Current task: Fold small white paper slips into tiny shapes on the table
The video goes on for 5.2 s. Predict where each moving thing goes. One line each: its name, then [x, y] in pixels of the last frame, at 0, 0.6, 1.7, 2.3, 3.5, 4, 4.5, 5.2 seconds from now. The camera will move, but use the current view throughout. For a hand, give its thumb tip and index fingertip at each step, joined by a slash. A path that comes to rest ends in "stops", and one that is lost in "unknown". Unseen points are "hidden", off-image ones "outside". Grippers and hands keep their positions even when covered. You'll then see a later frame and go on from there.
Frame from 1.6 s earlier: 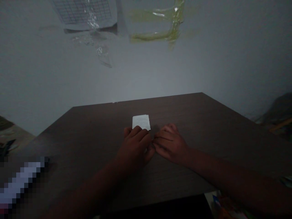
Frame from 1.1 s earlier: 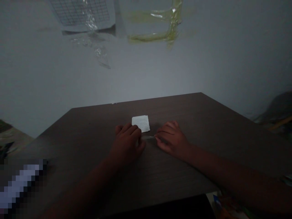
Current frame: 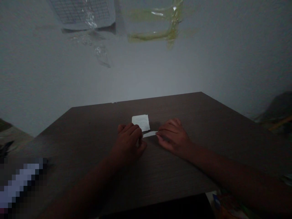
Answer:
small folded white paper slip: [149, 134] [152, 138] [151, 139] [147, 132] [150, 139] [151, 140] [149, 135] [149, 139]
left hand: [139, 138]/[139, 141] [148, 137]/[148, 141] [146, 134]/[146, 137] [152, 136]/[150, 142] [147, 140]/[149, 143] [148, 140]/[148, 144] [141, 135]/[142, 137] [140, 137]/[142, 140]
right hand: [158, 133]/[158, 137] [155, 137]/[154, 139] [155, 137]/[157, 140] [153, 138]/[156, 142] [154, 139]/[153, 140] [154, 139]/[153, 143] [157, 135]/[155, 137] [157, 136]/[154, 138]

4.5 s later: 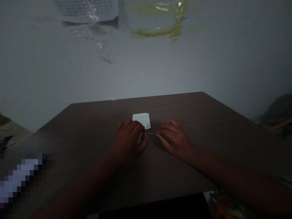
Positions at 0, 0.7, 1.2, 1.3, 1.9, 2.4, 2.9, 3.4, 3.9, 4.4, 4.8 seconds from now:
small folded white paper slip: [149, 134] [149, 137] [152, 136] [152, 136] [155, 137] [156, 139] [154, 137] [155, 139] [154, 134] [153, 135] [153, 132]
left hand: [141, 133]/[142, 135] [140, 136]/[141, 138] [148, 136]/[149, 139] [148, 136]/[149, 140] [150, 138]/[150, 142] [152, 138]/[151, 142] [151, 138]/[150, 143] [152, 137]/[151, 144] [148, 135]/[147, 141] [150, 136]/[149, 142] [145, 132]/[144, 138]
right hand: [157, 134]/[155, 136] [157, 135]/[154, 137] [156, 135]/[154, 138] [156, 136]/[153, 136] [162, 133]/[161, 136] [159, 137]/[157, 138] [159, 138]/[157, 140] [161, 136]/[160, 138] [161, 134]/[158, 133] [159, 134]/[158, 136] [165, 128]/[162, 127]

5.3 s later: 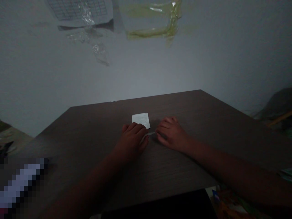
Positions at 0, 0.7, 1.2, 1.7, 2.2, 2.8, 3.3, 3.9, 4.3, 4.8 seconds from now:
small folded white paper slip: [150, 134] [150, 139] [149, 134] [149, 134] [147, 136] [149, 140] stops
left hand: [146, 135]/[148, 136] [145, 141]/[146, 142] [140, 135]/[143, 131] [143, 137]/[143, 137] [143, 139]/[144, 132] [145, 144]/[147, 134] [145, 145]/[145, 137] [146, 146]/[147, 139] [147, 147]/[148, 139] [144, 143]/[146, 141]
right hand: [156, 133]/[157, 134] [153, 138]/[154, 141] [156, 133]/[154, 133] [160, 126]/[158, 127] [156, 137]/[152, 132] [156, 142]/[154, 135] [156, 143]/[153, 135] [157, 144]/[153, 136] [157, 144]/[153, 137] [157, 139]/[156, 139]

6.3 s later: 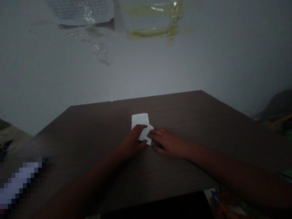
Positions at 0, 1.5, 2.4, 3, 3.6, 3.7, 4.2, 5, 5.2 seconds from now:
small folded white paper slip: [146, 135] [152, 136] [152, 138] [151, 140] [150, 142] stops
left hand: [145, 141]/[148, 128] [148, 154]/[155, 149] [144, 145]/[149, 145] [143, 148]/[147, 149] [139, 150]/[146, 150] [139, 150]/[146, 151] [137, 149]/[144, 151] [136, 149]/[144, 150] [137, 145]/[143, 148]
right hand: [154, 147]/[146, 139] [158, 135]/[158, 135] [156, 144]/[154, 145] [155, 147]/[152, 147] [154, 149]/[152, 149] stops

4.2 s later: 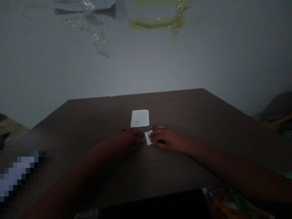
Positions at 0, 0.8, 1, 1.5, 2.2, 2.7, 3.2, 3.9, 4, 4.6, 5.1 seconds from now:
left hand: [135, 145]/[143, 147] [135, 145]/[143, 147] [136, 142]/[142, 145] [137, 142]/[147, 141] [145, 140]/[147, 141] [146, 141]/[147, 141] [145, 141]/[147, 141] [149, 147]/[154, 139] [149, 147]/[154, 139] [146, 140]/[152, 138] [146, 139]/[148, 140]
right hand: [153, 145]/[149, 146] [152, 145]/[149, 147] [152, 145]/[149, 147] [152, 145]/[149, 147] [154, 140]/[150, 141] [152, 134]/[151, 134] [157, 148]/[148, 133] [155, 143]/[151, 142] [155, 142]/[152, 142] [152, 137]/[152, 140] [151, 138]/[151, 140]

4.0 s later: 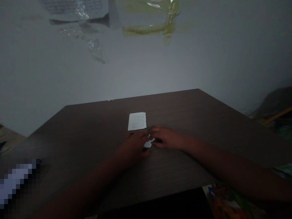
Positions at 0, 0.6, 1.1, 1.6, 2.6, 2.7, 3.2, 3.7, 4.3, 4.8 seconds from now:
small folded white paper slip: [149, 143] [148, 138] [147, 138] [146, 139] [144, 140] [144, 140] [146, 140] [147, 134] [150, 136] [150, 132]
left hand: [147, 148]/[152, 141] [144, 142]/[149, 140] [144, 141]/[146, 142] [142, 141]/[142, 142] [143, 139]/[144, 142] [143, 140]/[144, 143] [141, 141]/[143, 144] [141, 135]/[143, 133] [149, 138]/[147, 144] [144, 135]/[144, 141]
right hand: [153, 144]/[149, 144] [150, 139]/[150, 141] [149, 140]/[149, 142] [149, 140]/[147, 142] [148, 140]/[149, 141] [148, 141]/[149, 143] [150, 140]/[148, 142] [152, 133]/[151, 135] [154, 135]/[153, 140] [158, 130]/[157, 132]

